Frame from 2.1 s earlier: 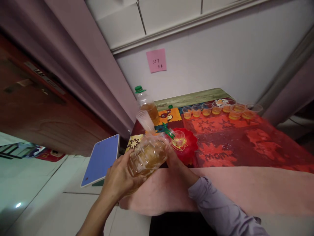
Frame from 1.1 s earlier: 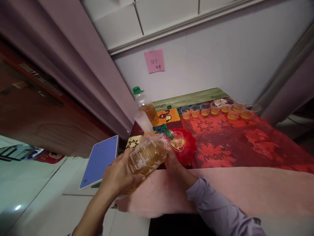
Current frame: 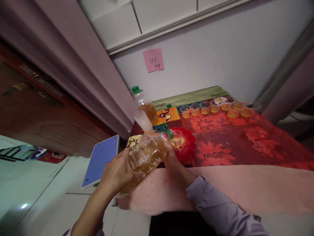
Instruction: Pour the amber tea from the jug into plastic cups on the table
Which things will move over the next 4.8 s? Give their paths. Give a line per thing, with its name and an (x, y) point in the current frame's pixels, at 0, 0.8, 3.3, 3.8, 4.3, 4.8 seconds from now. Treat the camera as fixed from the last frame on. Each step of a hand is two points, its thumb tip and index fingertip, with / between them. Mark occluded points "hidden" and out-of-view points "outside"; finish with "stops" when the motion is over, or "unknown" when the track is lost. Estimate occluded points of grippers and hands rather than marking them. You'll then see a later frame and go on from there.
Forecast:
open clear tea jug with green handle: (146, 155) (147, 156) (147, 157) (147, 157) (146, 156) (139, 161)
left hand: (140, 172)/(134, 152) (140, 169)/(132, 149) (141, 170)/(133, 148) (140, 170)/(133, 148) (142, 172)/(133, 150) (139, 180)/(121, 163)

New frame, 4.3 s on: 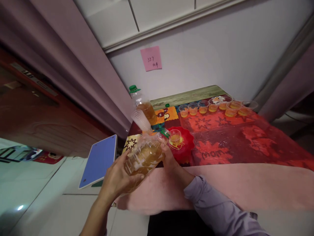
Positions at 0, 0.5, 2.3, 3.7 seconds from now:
open clear tea jug with green handle: (144, 156) (137, 161) (128, 165) (129, 166)
clear plastic cup: (175, 138) (175, 138) (222, 109) (217, 115)
left hand: (140, 172)/(131, 150) (137, 180)/(119, 163) (131, 179)/(114, 168) (132, 185)/(111, 172)
right hand: (161, 142)/(155, 137) (156, 152)/(155, 146) (215, 110)/(222, 105) (145, 143)/(143, 142)

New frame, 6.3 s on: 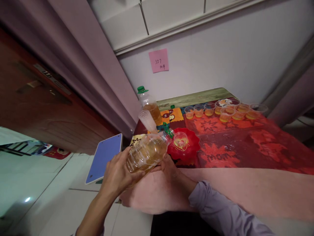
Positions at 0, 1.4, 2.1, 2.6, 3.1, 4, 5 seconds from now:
left hand: (140, 169)/(132, 148) (141, 163)/(136, 143) stops

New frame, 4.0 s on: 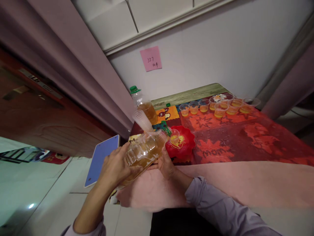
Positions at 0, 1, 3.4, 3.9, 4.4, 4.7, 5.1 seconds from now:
open clear tea jug with green handle: (145, 151) (145, 152) hidden hidden (123, 180) stops
clear plastic cup: (175, 138) (175, 138) (178, 128) (204, 113) (205, 115) stops
right hand: (163, 146)/(149, 147) (163, 146)/(149, 146) (176, 128)/(182, 122) (201, 113)/(209, 105) (192, 113)/(197, 105) (157, 137)/(157, 136) unknown

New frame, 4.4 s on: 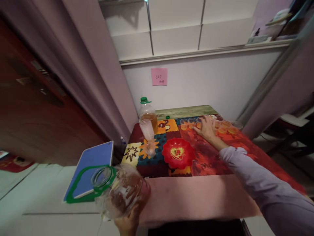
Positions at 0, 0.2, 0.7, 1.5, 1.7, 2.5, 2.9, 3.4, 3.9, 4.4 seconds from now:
open clear tea jug with green handle: (123, 191) (124, 190) (127, 191) (126, 188) (127, 189) (126, 185) (127, 187) (128, 186) (125, 188) (142, 171)
clear plastic cup: (151, 149) (151, 149) (151, 147) (151, 145) (164, 135) (180, 150) stops
clear plastic cup: hidden hidden hidden (150, 164) (150, 164) (150, 164) (150, 167) (150, 154) (152, 154) hidden
left hand: (136, 198)/(114, 191) (135, 199)/(113, 192) (136, 201)/(113, 192) (138, 201)/(114, 191) (137, 201)/(114, 190) (138, 202)/(116, 189) (138, 203)/(115, 190) (138, 203)/(115, 192) (139, 200)/(115, 188) (147, 193)/(124, 177)
right hand: (192, 127)/(197, 121) (164, 146)/(162, 146) unknown

